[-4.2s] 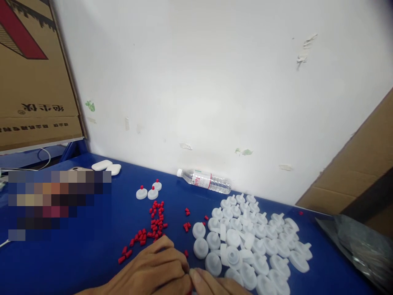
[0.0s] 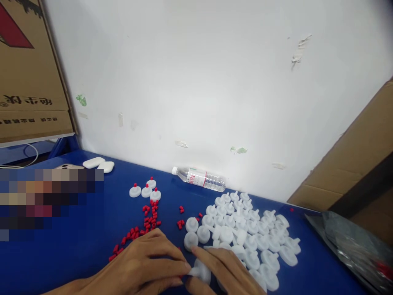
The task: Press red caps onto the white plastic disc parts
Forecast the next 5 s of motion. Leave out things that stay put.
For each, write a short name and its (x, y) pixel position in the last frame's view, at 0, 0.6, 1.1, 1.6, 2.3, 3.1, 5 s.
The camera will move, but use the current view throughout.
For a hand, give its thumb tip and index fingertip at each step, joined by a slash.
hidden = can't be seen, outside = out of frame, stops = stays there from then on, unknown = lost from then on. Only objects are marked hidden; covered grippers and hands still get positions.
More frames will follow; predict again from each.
white plastic nozzle disc: hidden hidden hidden (175, 240) (134, 195) hidden (128, 204)
small red cap: hidden (182, 287) (173, 258) (166, 236) hidden hidden (127, 197)
left hand: (183, 282)/(198, 279) (182, 285)/(188, 290) unknown

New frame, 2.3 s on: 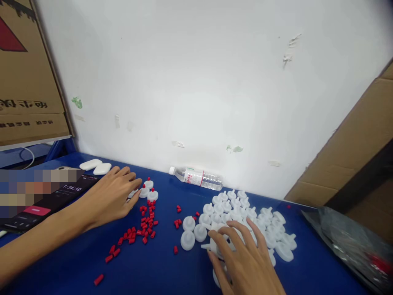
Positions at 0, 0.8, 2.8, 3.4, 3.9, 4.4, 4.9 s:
white plastic nozzle disc: (132, 196) hidden (126, 205) (126, 205) (126, 205) hidden hidden
white plastic nozzle disc: (217, 277) (217, 277) hidden hidden hidden (149, 217) (143, 199)
left hand: (141, 190)/(135, 196) (144, 204)/(139, 210) (174, 270)/(180, 281) unknown

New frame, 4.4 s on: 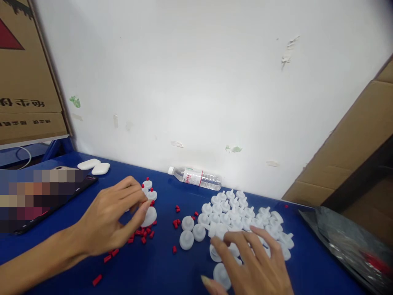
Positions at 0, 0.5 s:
white plastic nozzle disc: (149, 216) (142, 199)
left hand: (144, 202)/(142, 216) (146, 190)/(138, 202)
right hand: (213, 259)/(216, 236) (217, 248)/(214, 239)

